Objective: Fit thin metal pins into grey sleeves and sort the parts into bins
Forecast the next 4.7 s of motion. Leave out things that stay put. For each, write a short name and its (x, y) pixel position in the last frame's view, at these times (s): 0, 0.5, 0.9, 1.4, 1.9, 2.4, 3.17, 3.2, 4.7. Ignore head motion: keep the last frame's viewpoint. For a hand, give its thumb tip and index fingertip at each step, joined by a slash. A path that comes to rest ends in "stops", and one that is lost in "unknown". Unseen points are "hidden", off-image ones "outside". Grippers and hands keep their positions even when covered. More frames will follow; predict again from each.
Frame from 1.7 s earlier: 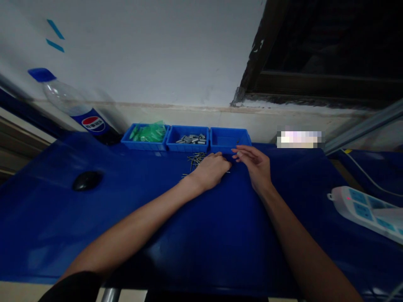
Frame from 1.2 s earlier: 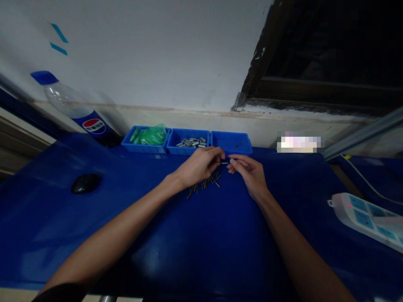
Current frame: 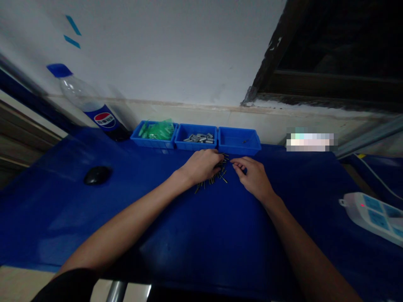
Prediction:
thin metal pin: hidden hidden hidden (233, 168) (234, 162) (230, 158) (244, 140) stops
left hand: (217, 168)/(220, 165) (219, 167)/(220, 165) (219, 168)/(221, 164) (229, 166)/(231, 170) (229, 166)/(232, 168) (225, 158)/(226, 161) (225, 177)/(225, 178) (225, 176)/(225, 178) (200, 174)/(210, 164)
right hand: (234, 165)/(227, 164) (242, 169)/(233, 167) (240, 170)/(232, 168) (235, 157)/(237, 154) (240, 156)/(241, 155) (233, 158)/(236, 154) (247, 152)/(248, 145) (246, 153)/(247, 145) (237, 160)/(238, 149)

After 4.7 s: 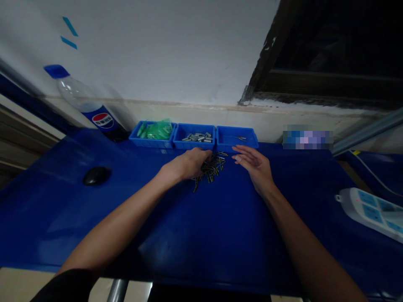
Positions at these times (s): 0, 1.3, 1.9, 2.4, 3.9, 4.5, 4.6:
left hand: (199, 172)/(209, 163) (197, 169)/(207, 160) (202, 159)/(210, 158) (222, 155)/(218, 150) (196, 163)/(205, 159) (201, 159)/(211, 154) (204, 160)/(213, 153)
right hand: (235, 158)/(236, 147) (235, 158)/(234, 151) (234, 158)/(233, 152) (228, 162)/(228, 154) (237, 156)/(237, 151) stops

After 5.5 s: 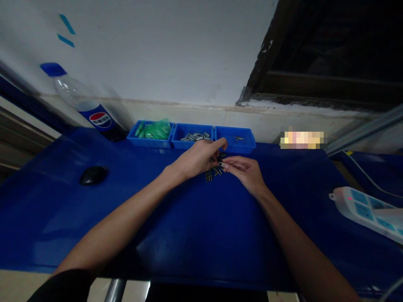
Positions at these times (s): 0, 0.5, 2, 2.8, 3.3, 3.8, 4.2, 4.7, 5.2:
thin metal pin: (221, 163) (222, 161) (224, 158) (226, 143) (228, 135) stops
left hand: (218, 162)/(226, 153) (214, 160)/(222, 160) (224, 156)/(221, 156) (212, 163)/(214, 157) (205, 165)/(210, 167) (205, 160)/(211, 162) (207, 154)/(208, 157) (220, 156)/(218, 156) (194, 165)/(203, 162)
right hand: (222, 166)/(223, 161) (225, 164)/(226, 159) (226, 161)/(226, 157) (228, 154)/(231, 140) (231, 156)/(231, 149) (233, 156)/(232, 151) (227, 157)/(226, 153) (226, 159)/(226, 155) (230, 153)/(232, 141)

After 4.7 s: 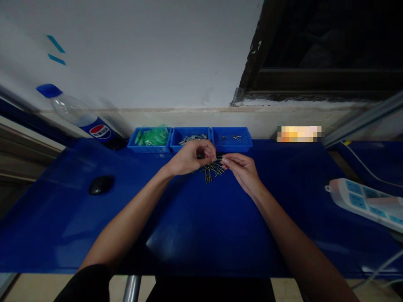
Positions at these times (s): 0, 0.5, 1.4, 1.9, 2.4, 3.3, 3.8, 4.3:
left hand: (217, 159)/(215, 159) (194, 167)/(201, 164) (217, 159)/(213, 158) (218, 162)/(214, 161) (197, 161)/(204, 162) (215, 156)/(215, 153) (214, 162)/(217, 158) (198, 160)/(207, 160)
right hand: (223, 161)/(223, 157) (226, 155)/(228, 143) (222, 162)/(221, 157) (224, 160)/(224, 157) (228, 157)/(228, 149) (224, 160)/(223, 153) (223, 161)/(222, 157) (227, 158)/(227, 146)

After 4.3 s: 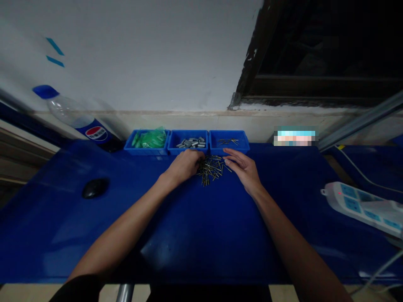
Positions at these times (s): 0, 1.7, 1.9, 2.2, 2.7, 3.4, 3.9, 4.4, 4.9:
right hand: (224, 161)/(224, 150) (226, 160)/(226, 150) (226, 159)/(225, 154) (226, 160)/(225, 155) (225, 160)/(224, 156) (220, 167)/(219, 161) (221, 166)/(221, 162) (228, 158)/(228, 147) (229, 159)/(227, 152)

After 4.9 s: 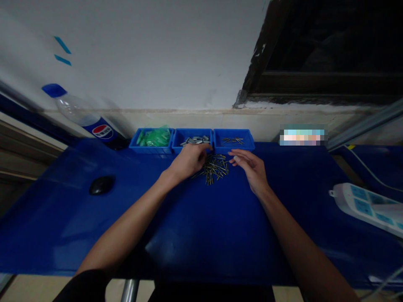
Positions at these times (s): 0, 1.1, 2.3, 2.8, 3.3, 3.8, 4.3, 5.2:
left hand: (202, 158)/(213, 151) (216, 163)/(216, 160) (211, 159)/(216, 156) (215, 163)/(217, 158) unknown
right hand: (234, 158)/(232, 151) (224, 166)/(222, 161) (228, 160)/(227, 154) (225, 163)/(224, 160) (229, 161)/(228, 149) (229, 160)/(228, 152) (224, 166)/(222, 160) (228, 162)/(226, 151)

